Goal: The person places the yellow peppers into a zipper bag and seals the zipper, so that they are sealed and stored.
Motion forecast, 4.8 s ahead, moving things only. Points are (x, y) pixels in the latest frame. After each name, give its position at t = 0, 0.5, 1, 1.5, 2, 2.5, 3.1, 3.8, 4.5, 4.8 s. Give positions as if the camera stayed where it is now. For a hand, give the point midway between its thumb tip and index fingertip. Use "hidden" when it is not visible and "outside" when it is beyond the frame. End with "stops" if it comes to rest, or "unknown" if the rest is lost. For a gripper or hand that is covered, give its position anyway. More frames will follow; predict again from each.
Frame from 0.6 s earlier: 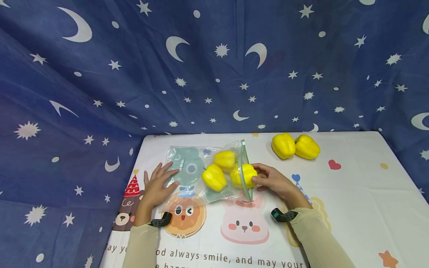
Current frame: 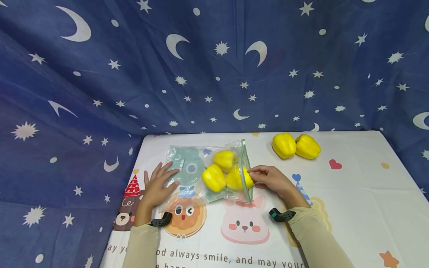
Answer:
yellow bell pepper: (239, 179) (237, 179) (235, 180) (231, 180) (225, 180) stops
yellow bell pepper: (214, 178) (213, 180) (211, 180) (209, 180) (203, 180) stops
right hand: (248, 174) (248, 175) (247, 177) (245, 177) (244, 179) (244, 178) (260, 168) (298, 146) stops

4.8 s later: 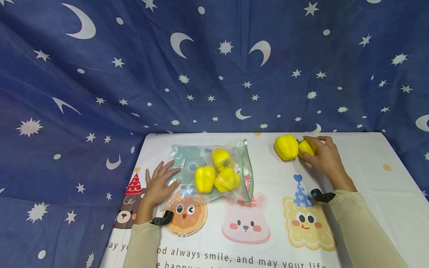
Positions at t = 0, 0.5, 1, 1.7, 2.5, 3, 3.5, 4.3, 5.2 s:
yellow bell pepper: (308, 149) (309, 156) (310, 154) (304, 156) (289, 165) (281, 165) (274, 167) (260, 165) (249, 164)
right hand: (302, 146) (305, 149) (306, 148) (299, 153) (286, 157) (279, 158) (274, 162) (266, 159) (255, 161)

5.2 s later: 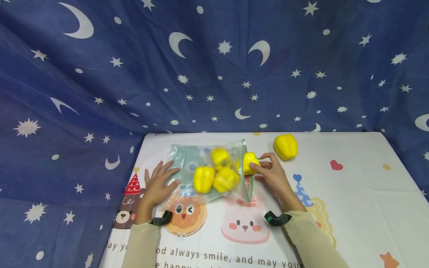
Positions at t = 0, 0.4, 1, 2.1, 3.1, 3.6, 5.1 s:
yellow bell pepper: (248, 164) (245, 165) (242, 167) (235, 168) (227, 166) stops
yellow bell pepper: (204, 179) (204, 179) (201, 180) (196, 182) (191, 181) stops
yellow bell pepper: (221, 158) (221, 158) (218, 159) (213, 159) (208, 158) stops
right hand: (254, 161) (252, 161) (251, 161) (243, 163) (237, 164) stops

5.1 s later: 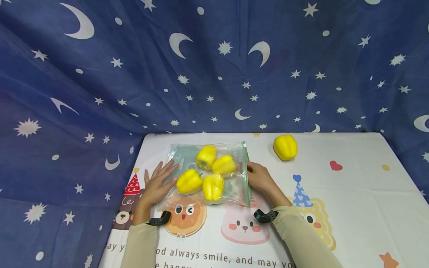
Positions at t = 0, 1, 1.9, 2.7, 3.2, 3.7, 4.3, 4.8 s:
yellow bell pepper: (285, 147) (285, 147) (285, 147) (285, 148) (288, 150) (291, 151) (289, 153) (282, 157)
right hand: (239, 166) (273, 148) (285, 140) (285, 141) (287, 144) (292, 145) (290, 149) (283, 151)

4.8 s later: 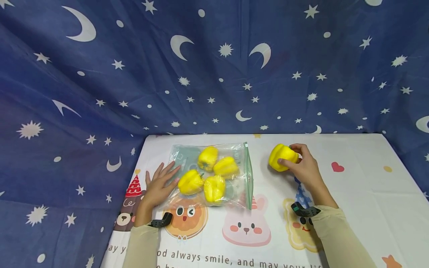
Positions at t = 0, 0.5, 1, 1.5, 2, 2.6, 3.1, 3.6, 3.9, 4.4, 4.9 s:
yellow bell pepper: (283, 158) (274, 165) (263, 173) (254, 179) (249, 180) (244, 182) (242, 182) (239, 182) (237, 182) (235, 181) (231, 179)
right hand: (284, 152) (274, 160) (263, 171) (253, 178) (251, 178) (248, 178) (251, 176) (249, 175) (248, 176) (247, 179) (246, 180)

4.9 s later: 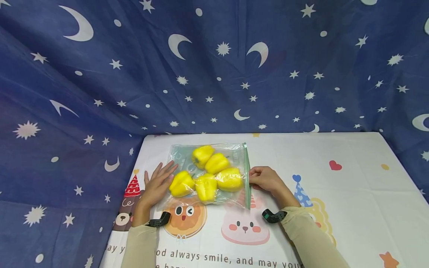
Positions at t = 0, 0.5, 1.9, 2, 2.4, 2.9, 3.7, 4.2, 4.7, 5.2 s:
left hand: (175, 170) (174, 170) (172, 167) (173, 166) (197, 145) (236, 136) (242, 144) (246, 143) (245, 140) (245, 139)
right hand: (245, 179) (247, 179) (254, 169) (257, 165) (257, 151) (247, 145) (245, 147) stops

